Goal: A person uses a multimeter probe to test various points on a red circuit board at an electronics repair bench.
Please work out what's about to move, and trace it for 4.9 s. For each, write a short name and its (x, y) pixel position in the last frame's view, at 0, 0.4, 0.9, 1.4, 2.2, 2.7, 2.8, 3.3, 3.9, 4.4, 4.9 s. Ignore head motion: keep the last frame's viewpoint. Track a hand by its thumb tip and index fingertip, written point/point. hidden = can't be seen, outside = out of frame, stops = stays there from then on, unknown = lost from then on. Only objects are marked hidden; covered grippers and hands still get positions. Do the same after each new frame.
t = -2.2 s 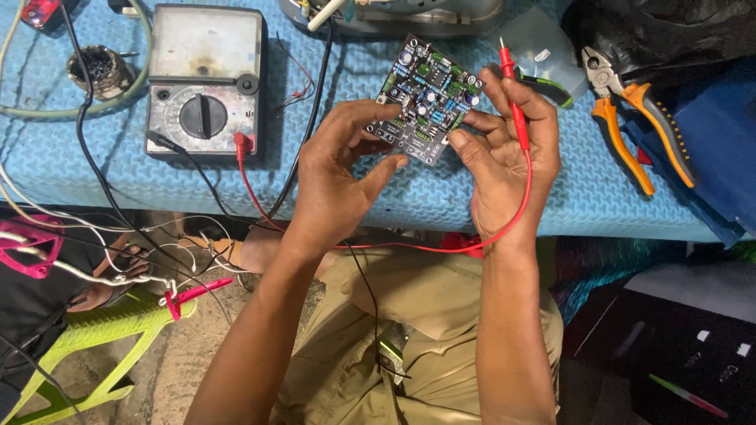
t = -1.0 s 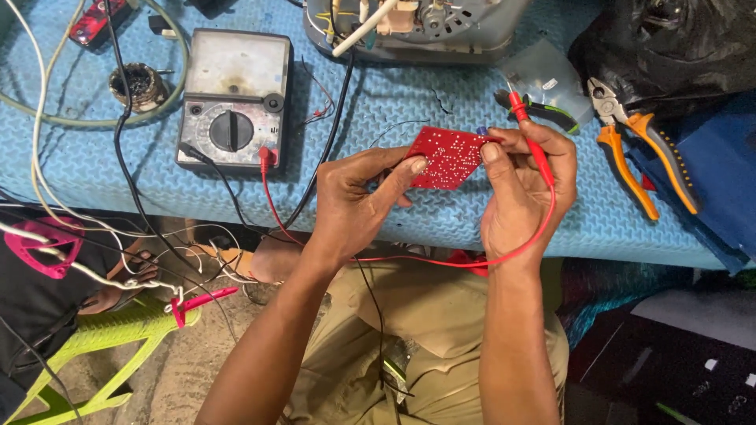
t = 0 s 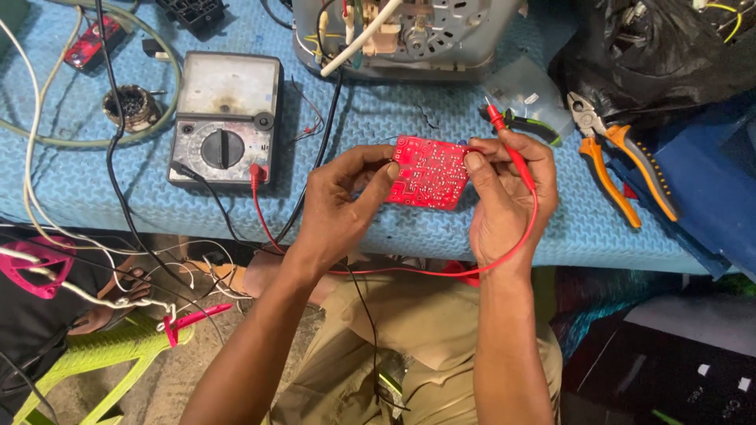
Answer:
red multimeter probe: (510, 144) (513, 141) (517, 145) (491, 156) (483, 167) (481, 168) (480, 168) stops
left hand: (393, 166)/(400, 156) (397, 161)/(401, 150) (395, 165)/(399, 151) (397, 163)/(399, 148) (399, 159)/(403, 144) stops
right hand: (469, 153)/(506, 132) (472, 149)/(505, 125) (508, 156)/(515, 132) (487, 165)/(493, 139) (472, 171)/(478, 151) (474, 172)/(475, 152) (473, 171)/(474, 152) (470, 172)/(471, 153) stops

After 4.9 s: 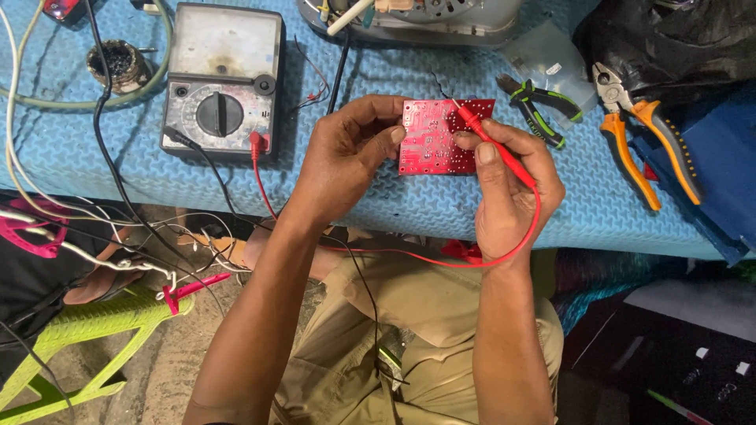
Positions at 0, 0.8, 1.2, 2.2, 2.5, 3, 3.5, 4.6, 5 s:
red circuit board: (443, 137) (442, 136) (442, 136) (454, 144) (454, 153) (447, 153) (441, 149) (434, 157) (431, 158)
red multimeter probe: (494, 143) (492, 143) (492, 142) (524, 114) (521, 106) (513, 107) (507, 110) (513, 133) (503, 123)
left hand: (404, 129)/(414, 109) (405, 128)/(415, 109) (404, 129)/(414, 109) (428, 180)/(434, 127) (438, 190)/(434, 101) (429, 173)/(430, 114) (420, 170)/(423, 113) (405, 169)/(415, 121) (398, 155)/(412, 118)
right hand: (484, 146)/(488, 128) (482, 146)/(485, 126) (481, 145)/(485, 125) (476, 149)/(511, 127) (486, 140)/(513, 129) (483, 138)/(496, 123) (490, 128)/(485, 113) (481, 149)/(481, 124) (480, 149)/(486, 125)

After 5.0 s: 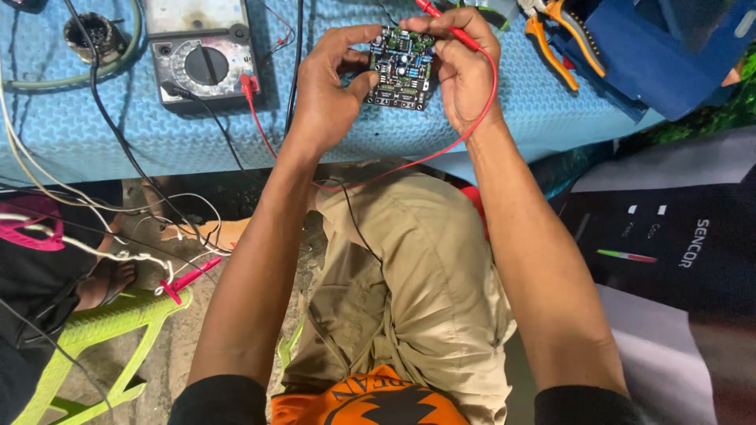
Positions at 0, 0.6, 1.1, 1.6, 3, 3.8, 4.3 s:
red circuit board: (400, 68) (401, 67) (403, 70) (404, 67) (405, 67) (410, 58) (415, 52)
red multimeter probe: (450, 26) (450, 24) (450, 29) (471, 31) (469, 37) (473, 33) (479, 33)
left hand: (372, 74)/(380, 34) (371, 63)/(367, 21) (373, 60)/(369, 22) (375, 60)/(368, 23) (378, 60)/(370, 27) (388, 69)/(381, 26) (394, 90)/(388, 16)
right hand: (437, 53)/(438, 29) (438, 49)/(437, 28) (441, 53)/(436, 35) (446, 50)/(456, 36) (440, 60)/(456, 41) (440, 54)/(459, 37) (445, 53)/(465, 35)

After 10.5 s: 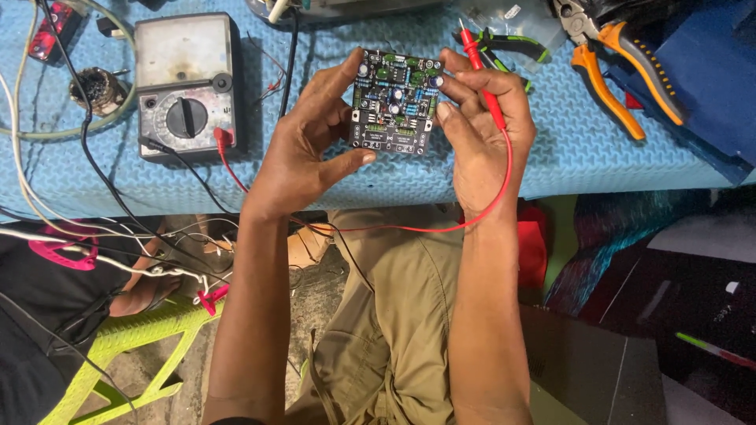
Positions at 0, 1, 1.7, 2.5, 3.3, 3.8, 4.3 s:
red circuit board: (396, 102) (397, 102) (375, 96) (376, 98) (376, 98) (376, 97) (387, 112)
red multimeter probe: (482, 76) (471, 87) (488, 94) (401, 127) (406, 126) (405, 127) (453, 101)
left hand: (377, 150)/(356, 56) (355, 111)/(361, 83) (331, 102)/(349, 88) (337, 98)/(353, 83) (333, 98)/(354, 83) (334, 99)/(354, 85) (341, 110)/(355, 88)
right hand: (442, 111)/(466, 90) (439, 100)/(448, 95) (475, 99)/(485, 54) (386, 120)/(380, 104) (395, 122)/(386, 101) (392, 124)/(382, 104) (415, 105)/(435, 77)

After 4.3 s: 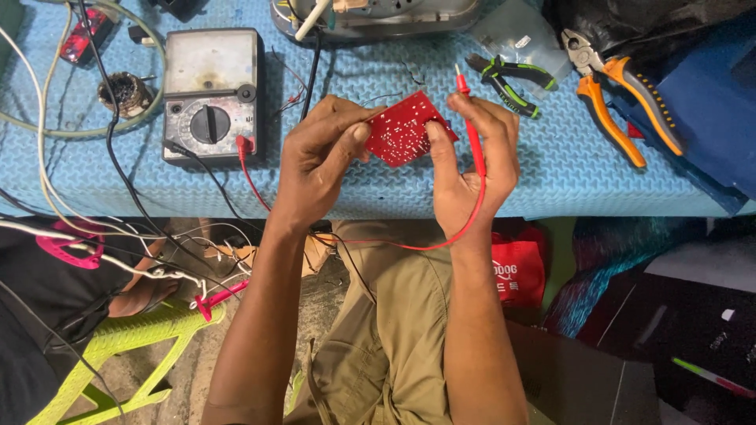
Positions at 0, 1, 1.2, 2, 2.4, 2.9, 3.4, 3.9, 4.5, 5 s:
red circuit board: (406, 130) (405, 136) (403, 133) (417, 118) (419, 119) (410, 111) stops
left hand: (363, 126)/(377, 106) (383, 146)/(385, 118) (383, 141)/(386, 116) (399, 115)/(400, 102) (397, 119)/(401, 107) (386, 110)/(391, 100) (386, 109)/(391, 97) (386, 109)/(390, 95) stops
right hand: (433, 125)/(455, 100) (427, 128)/(441, 113) (428, 125)/(441, 110) (460, 112)/(463, 87) (458, 108)/(466, 79) (460, 119)/(466, 91) (452, 126)/(457, 106) stops

